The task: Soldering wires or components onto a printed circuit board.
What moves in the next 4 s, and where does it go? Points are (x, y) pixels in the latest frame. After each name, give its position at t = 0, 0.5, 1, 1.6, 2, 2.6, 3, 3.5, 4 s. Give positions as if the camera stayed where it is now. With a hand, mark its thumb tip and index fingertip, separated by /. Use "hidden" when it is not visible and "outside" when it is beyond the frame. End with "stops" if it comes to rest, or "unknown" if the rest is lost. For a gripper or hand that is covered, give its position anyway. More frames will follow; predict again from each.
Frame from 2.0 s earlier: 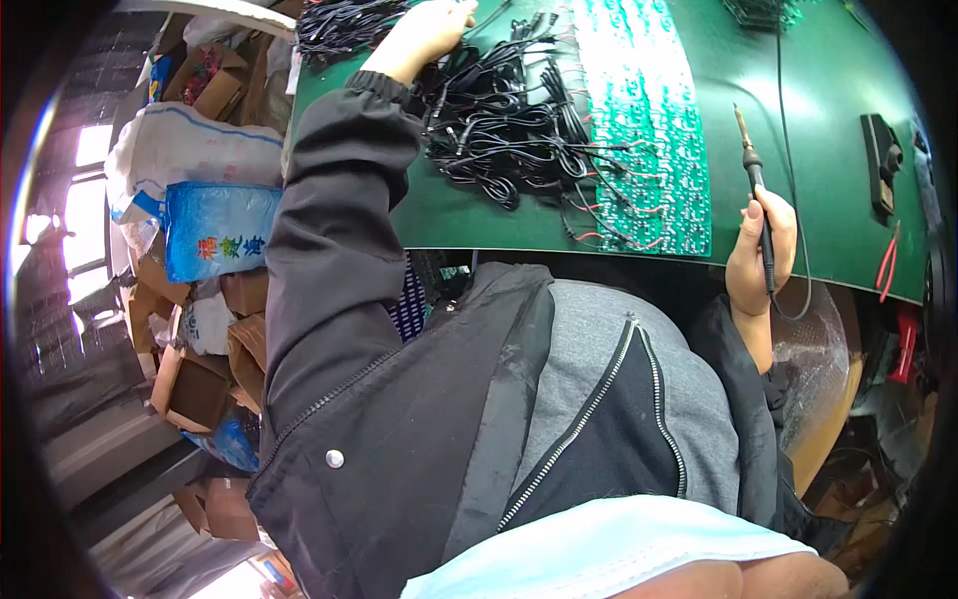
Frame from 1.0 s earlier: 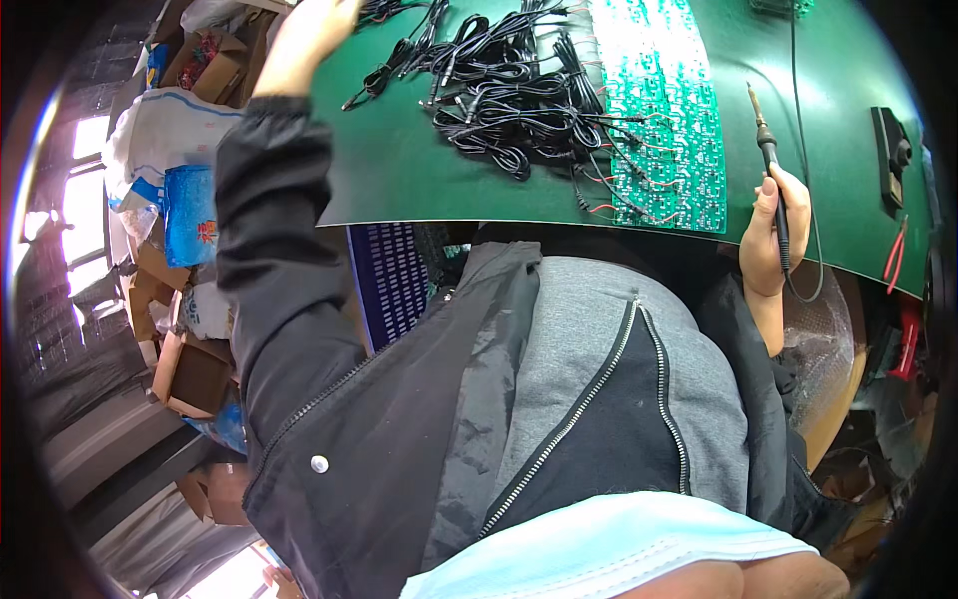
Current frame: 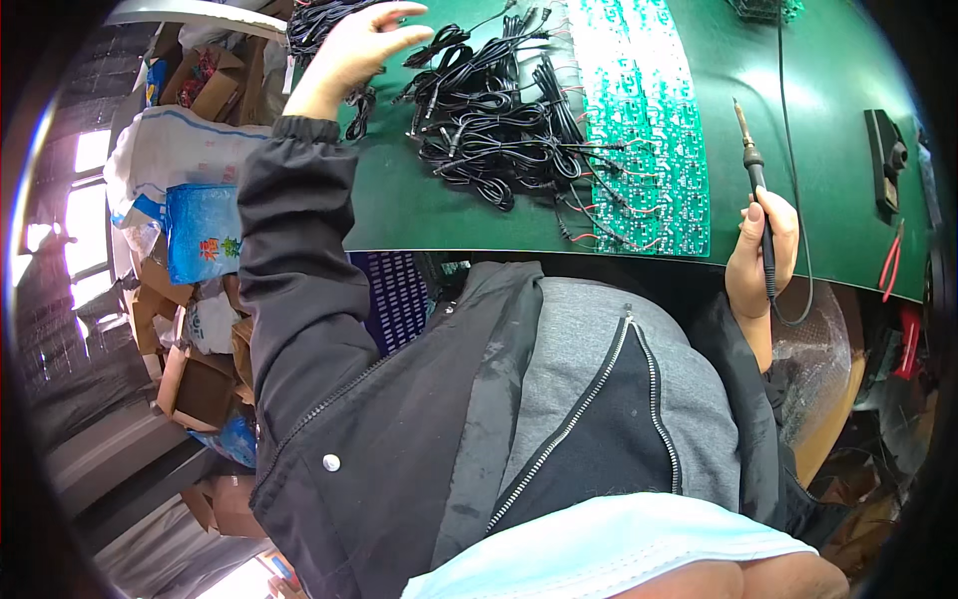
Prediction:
soldering iron: (756, 180) (753, 173) (753, 177) (704, 107) (679, 83) (692, 101) (689, 101) (763, 143) (736, 165)
bundled black cable: (359, 111) (379, 90) (402, 68) hidden hidden hidden hidden hidden hidden
bundled black cable: (442, 42) (489, 32) (440, 41) (574, 89) (604, 92) (608, 105) (631, 88) (628, 98) (631, 106)
left hand: (419, 24)/(415, 22) outside outside (609, 98)/(611, 98) (628, 108)/(623, 101) (624, 119)/(627, 109) (637, 99)/(640, 86) (631, 106)/(621, 104) (635, 115)/(621, 110)
right hand: (754, 204)/(761, 191) (753, 203)/(759, 188) (752, 207)/(759, 191) (675, 123)/(686, 83) (649, 97)/(652, 55) (666, 117)/(664, 66) (668, 106)/(662, 62) (763, 152)/(756, 125) (746, 174)/(738, 149)

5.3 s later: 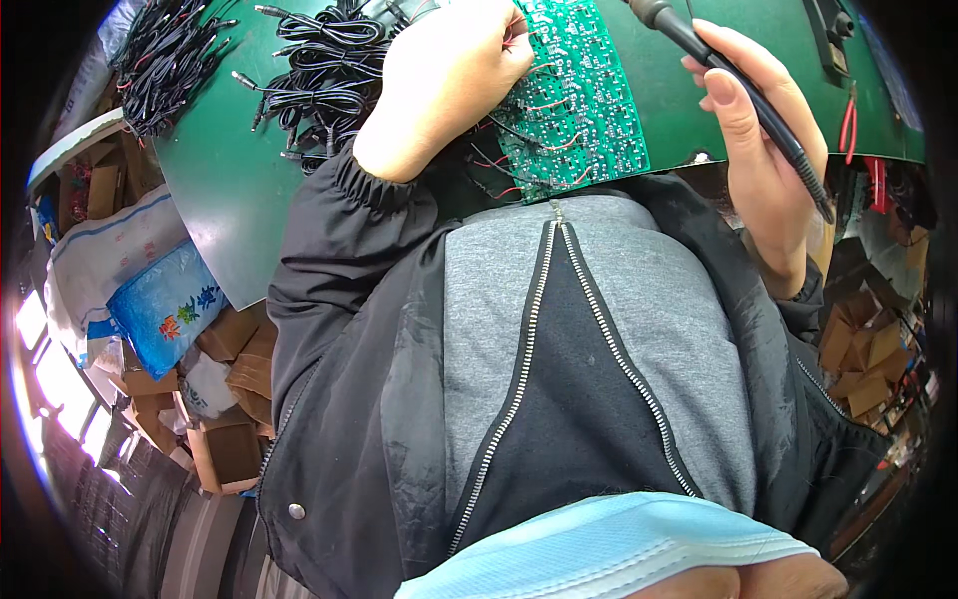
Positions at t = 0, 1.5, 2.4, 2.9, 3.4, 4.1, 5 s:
soldering iron: (704, 54) (685, 82) (703, 79) (709, 27) outside hidden outside
bundled black cable: hidden hidden hidden outside (469, 11) (499, 36) (458, 4)
left hand: (529, 38)/(512, 34) (540, 44)/(521, 41) (539, 45)/(517, 43) outside (497, 22)/(475, 14) (502, 47)/(492, 35) (498, 7)/outside
right hand: (712, 79)/(704, 33) (699, 88)/(683, 66) (715, 98)/(711, 60) (713, 37)/(707, 9) outside outside outside

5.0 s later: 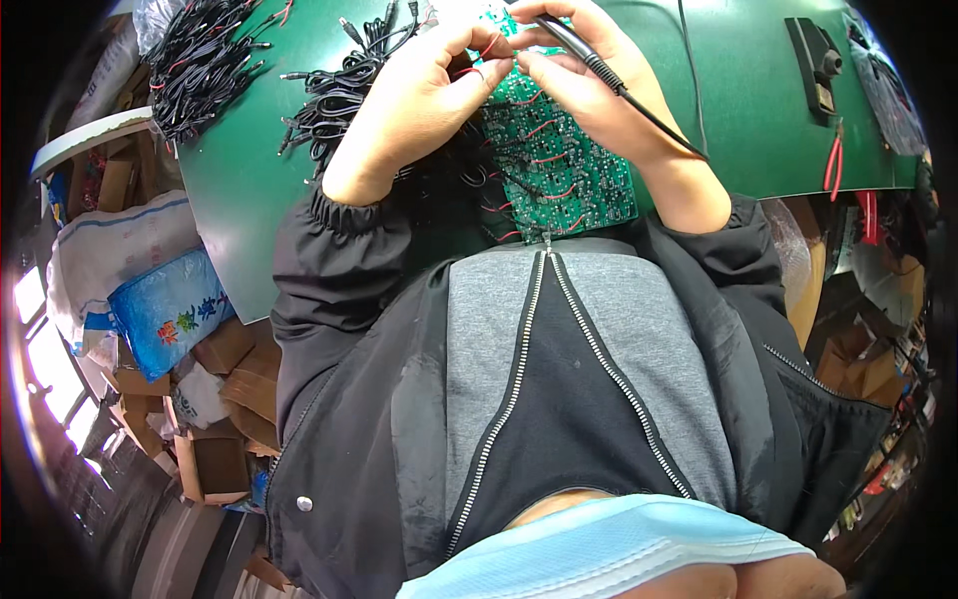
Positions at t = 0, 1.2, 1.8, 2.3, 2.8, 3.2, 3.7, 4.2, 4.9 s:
soldering iron: (560, 31) (652, 90) (641, 95) (667, 90) (670, 96) (665, 93) (644, 99) (639, 102) (681, 81)
bundled black cable: (473, 63) (502, 58) (509, 59) (500, 60) (502, 75) (505, 75) (509, 79) (509, 78) hidden
left hand: (507, 67)/(500, 56) (523, 62)/(511, 50) (524, 60)/(515, 51) (522, 61)/(514, 50) (525, 72)/(523, 58) (525, 70)/(518, 64) (529, 75)/(524, 72) (528, 74)/(521, 68) (491, 19)/(486, 11)
right hand: (527, 60)/(519, 12) (653, 97)/(646, 78) (646, 110)/(639, 93) (673, 101)/(665, 79) (676, 106)/(668, 86) (680, 106)/(670, 88) (661, 108)/(646, 84) (654, 111)/(638, 89) (684, 92)/(677, 70)

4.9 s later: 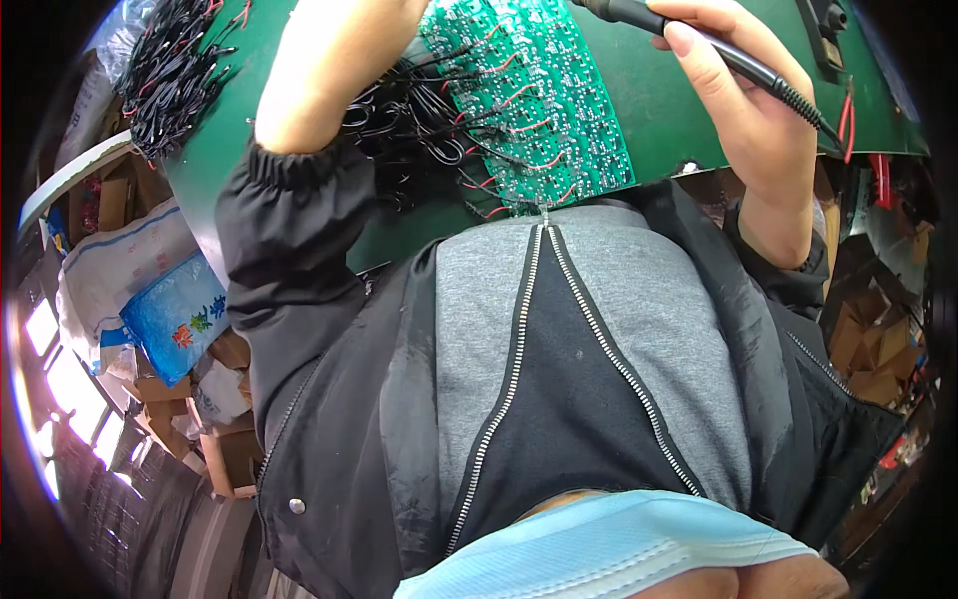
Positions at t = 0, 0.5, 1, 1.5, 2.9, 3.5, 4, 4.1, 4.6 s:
soldering iron: (666, 27) (654, 24) (632, 24) (609, 34) (620, 6) (606, 20) outside outside outside
bundled black cable: hidden (408, 6) (454, 3) (462, 16) outside (457, 8) (454, 7) (453, 5) hidden
left hand: outside (437, 6)/(438, 5) outside (476, 10)/(457, 4) outside (468, 10)/(457, 4) (469, 7)/(454, 0) (464, 5)/outside outside
right hand: (672, 40)/(660, 15) (676, 37)/(665, 13) (639, 32)/(627, 8) (615, 42)/(605, 17) (627, 15)/outside (610, 30)/(600, 7) (626, 3)/outside (640, 1)/outside outside

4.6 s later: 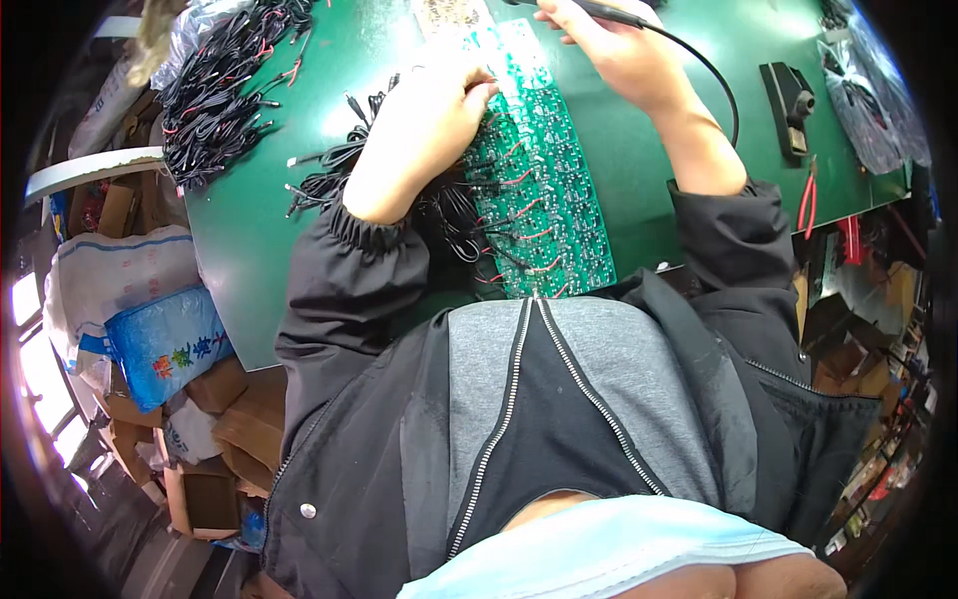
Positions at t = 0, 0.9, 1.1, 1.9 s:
soldering iron: (581, 6) hidden hidden (620, 108)
right hand: (548, 11)/outside outside outside (631, 112)/(616, 94)

